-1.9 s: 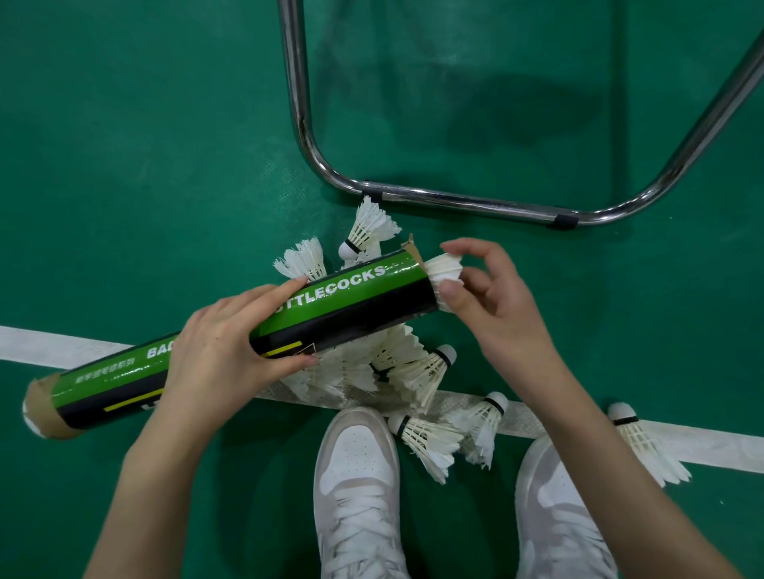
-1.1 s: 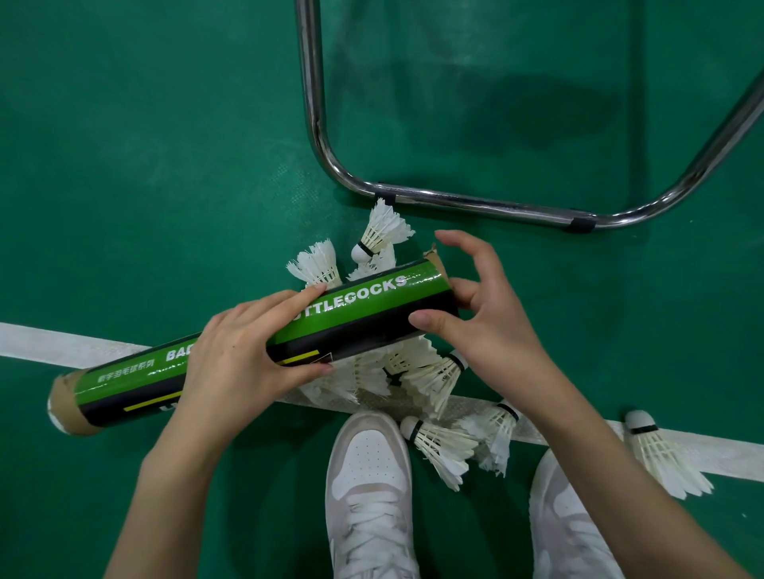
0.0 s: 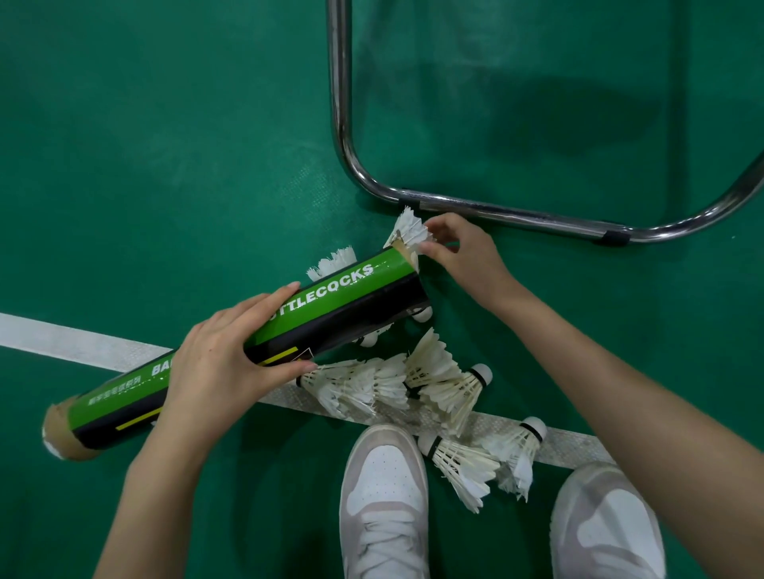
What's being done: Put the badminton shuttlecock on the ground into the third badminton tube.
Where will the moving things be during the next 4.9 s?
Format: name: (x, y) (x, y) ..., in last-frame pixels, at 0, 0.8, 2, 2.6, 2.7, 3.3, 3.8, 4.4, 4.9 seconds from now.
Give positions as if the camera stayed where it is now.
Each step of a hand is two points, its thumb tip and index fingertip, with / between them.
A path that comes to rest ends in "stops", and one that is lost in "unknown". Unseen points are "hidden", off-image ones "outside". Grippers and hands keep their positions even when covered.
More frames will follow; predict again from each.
green and black shuttlecock tube: (239, 352) (231, 370) (247, 361) (235, 366) (233, 367) (245, 369) (242, 370) (253, 364) (264, 380)
white feather shuttlecock: (407, 233) (458, 229) hidden hidden hidden hidden hidden hidden hidden
white feather shuttlecock: (427, 362) (427, 362) (427, 362) (427, 362) (427, 362) (426, 366) (468, 330) (484, 282) hidden
left hand: (316, 370)/(299, 284) (317, 386)/(299, 297) (332, 385)/(311, 292) (320, 387)/(306, 296) (318, 388)/(304, 298) (326, 389)/(312, 299) (325, 388)/(311, 299) (343, 392)/(324, 298) (336, 404)/(329, 298)
right hand: (416, 244)/(420, 229) (486, 225)/(488, 221) (410, 319)/(410, 294) (449, 341)/(452, 316) (444, 351)/(451, 330) (433, 363)/(432, 349) (483, 328)/(490, 314) (499, 284)/(501, 273) (415, 340)/(423, 280)

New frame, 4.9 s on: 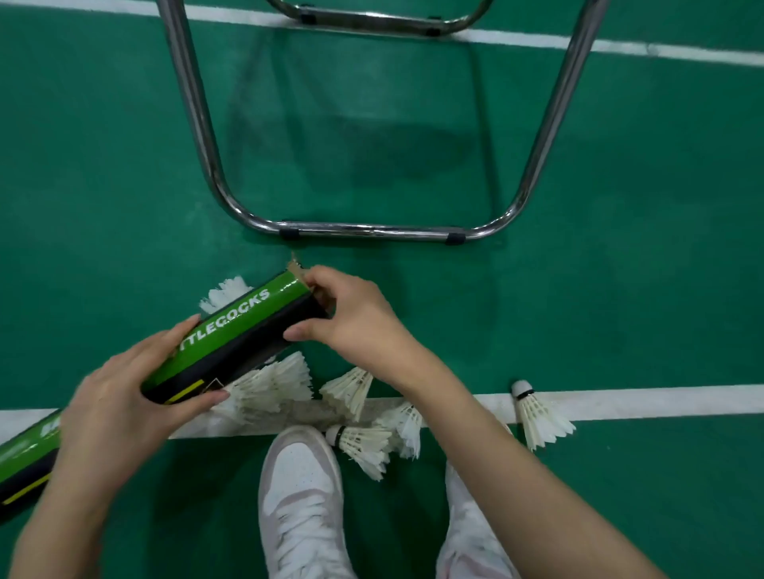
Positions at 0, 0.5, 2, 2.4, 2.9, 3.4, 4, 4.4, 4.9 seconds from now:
green and black shuttlecock tube: (149, 392) (113, 413) (140, 421) (135, 420) (138, 413) (174, 370) (206, 355) (200, 365) (210, 365)
white feather shuttlecock: (349, 392) (349, 392) (405, 336) (380, 317) (378, 288) (403, 260) (401, 279) hidden hidden
left hand: (226, 403)/(204, 311) (219, 415)/(198, 325) (240, 421)/(215, 332) (241, 412)/(215, 326) (243, 406)/(218, 319) (271, 372)/(245, 291) (294, 369)/(276, 289) (297, 374)/(277, 298) (306, 377)/(288, 302)
right hand: (281, 330)/(284, 284) (284, 317)/(285, 302) (434, 342)/(417, 317) (392, 314)/(384, 297) (386, 283)/(378, 269) (414, 260)/(402, 252) (360, 304)/(384, 242) (365, 307)/(389, 243) (373, 316)/(378, 260)

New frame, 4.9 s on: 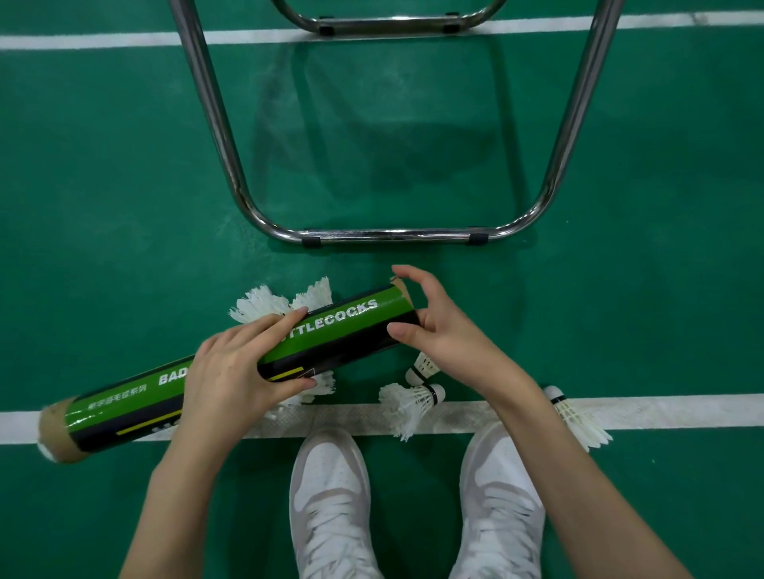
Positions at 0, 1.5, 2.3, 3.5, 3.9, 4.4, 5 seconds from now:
green and black shuttlecock tube: (229, 371) (240, 377) (244, 379) (217, 386) (189, 351) (78, 358) (170, 347)
left hand: (319, 382)/(303, 309) (325, 393)/(304, 318) (322, 394)/(310, 319) (296, 396)/(281, 323) (286, 362)/(263, 273) (270, 374)/(223, 185) (307, 370)/(272, 225)
right hand: (383, 323)/(387, 267) (378, 336)/(394, 307) (386, 340)/(392, 314) (394, 396)/(383, 375) (435, 282)/(422, 271) (476, 251)/(455, 218) (542, 240)/(503, 225)

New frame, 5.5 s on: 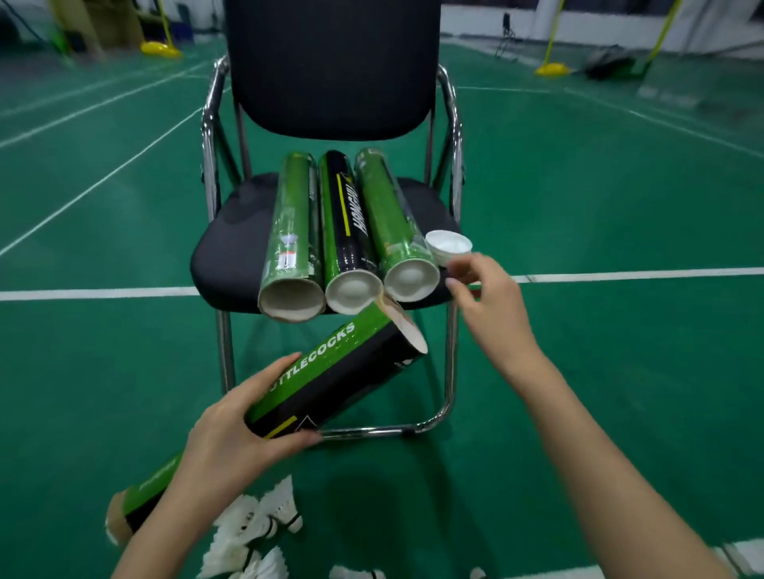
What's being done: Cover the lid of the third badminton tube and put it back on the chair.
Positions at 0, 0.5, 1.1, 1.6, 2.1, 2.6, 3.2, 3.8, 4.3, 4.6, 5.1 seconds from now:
green and black shuttlecock tube: (272, 418) (286, 386) (294, 392) (280, 414) (293, 416) (294, 415) (252, 266) (266, 209) (247, 214) (248, 225) (255, 212)
white plastic tube lid: (448, 244) (434, 243) (415, 226) (398, 277) (409, 299) (399, 300) (436, 246) (279, 231) (223, 263) (220, 289) (237, 287)
left hand: (319, 457)/(304, 357) (331, 412)/(308, 317) (361, 408)/(319, 319) (343, 437)/(309, 348) (348, 443)/(317, 357) (344, 444)/(312, 356) (272, 329)/(263, 200) (266, 228)/(250, 146) (205, 248)/(208, 202) (211, 274)/(227, 242) (241, 287)/(248, 240)
right hand: (449, 282)/(443, 270) (451, 251)/(434, 239) (414, 235)/(408, 231) (403, 289)/(396, 296) (366, 358)/(374, 256) (365, 345)/(361, 258) (376, 291)/(388, 175) (220, 249)/(254, 164) (248, 265)/(242, 225) (268, 276)/(265, 241) (285, 271)/(282, 247)

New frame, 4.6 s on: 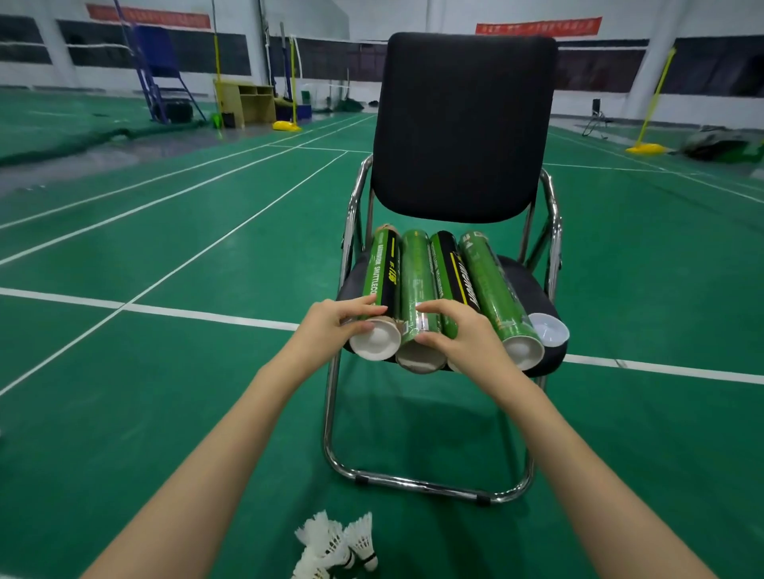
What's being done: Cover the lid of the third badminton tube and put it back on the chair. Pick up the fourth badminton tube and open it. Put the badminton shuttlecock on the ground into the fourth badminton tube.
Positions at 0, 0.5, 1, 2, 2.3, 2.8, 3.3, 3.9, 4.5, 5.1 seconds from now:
green tube with silver lettering: (419, 294) (419, 294) (458, 276) (563, 415) (390, 517) (303, 539) outside outside outside outside
white feather shuttlecock: outside outside outside outside outside outside outside outside (429, 575) outside
left hand: (372, 326)/(386, 305) (386, 338)/(394, 303) (433, 351)/(439, 273) (524, 370)/(528, 294) (437, 481)/(456, 380) (362, 560)/(376, 481) outside/(358, 540) outside/(366, 552) outside/(376, 551) outside/(385, 550)
right hand: (415, 334)/(414, 307) (424, 331)/(420, 312) (459, 292)/(454, 276) (496, 366)/(509, 301) (457, 454)/(456, 391) (400, 525)/(401, 481) outside outside (444, 563)/(439, 572) outside

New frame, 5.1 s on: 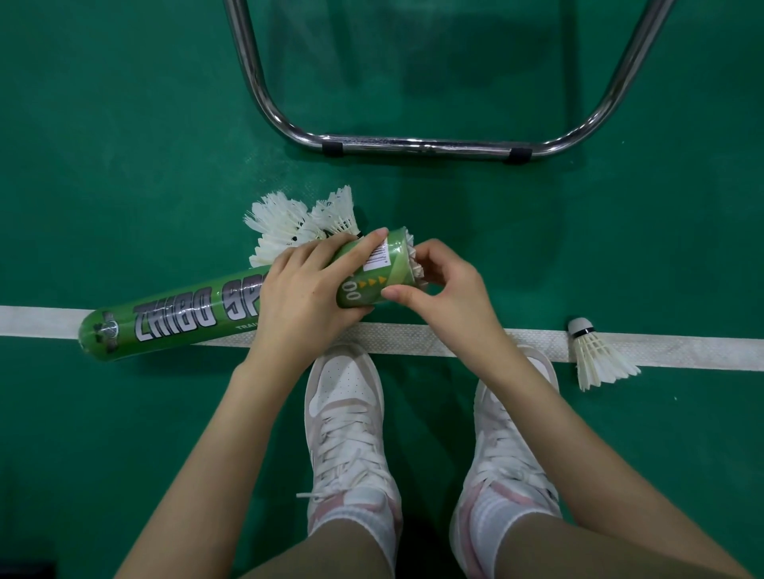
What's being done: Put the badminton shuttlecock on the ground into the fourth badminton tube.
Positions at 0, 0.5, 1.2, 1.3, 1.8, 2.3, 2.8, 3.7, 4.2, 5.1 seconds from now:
green tube with silver lettering: (251, 300) (242, 300) (176, 292) (178, 291) (184, 307) (204, 305) (208, 301) (209, 306) (191, 301) (190, 299)
white feather shuttlecock: (337, 212) (337, 212) (337, 212) (337, 212) (376, 237) (358, 223) (357, 227) (362, 243) hidden hidden
white feather shuttlecock: (339, 297) (339, 297) (339, 297) (339, 297) (339, 297) (339, 297) (339, 297) (339, 297) (339, 297) (361, 276)
left hand: (371, 297)/(372, 226) (365, 301)/(368, 228) (301, 287)/(286, 210) (301, 287)/(286, 209) (308, 308)/(300, 232) (325, 299)/(318, 220) (332, 291)/(320, 213) (333, 302)/(325, 222) (317, 290)/(305, 212) (310, 298)/(299, 219)
right hand: (381, 290)/(398, 271) (378, 285)/(378, 256) (351, 213)/(332, 180) (346, 214)/(333, 176) (388, 241)/(393, 246) (363, 238)/(363, 250) (327, 264)/(351, 252) (334, 273)/(327, 246) (342, 252)/(349, 237) (364, 275)/(356, 279)

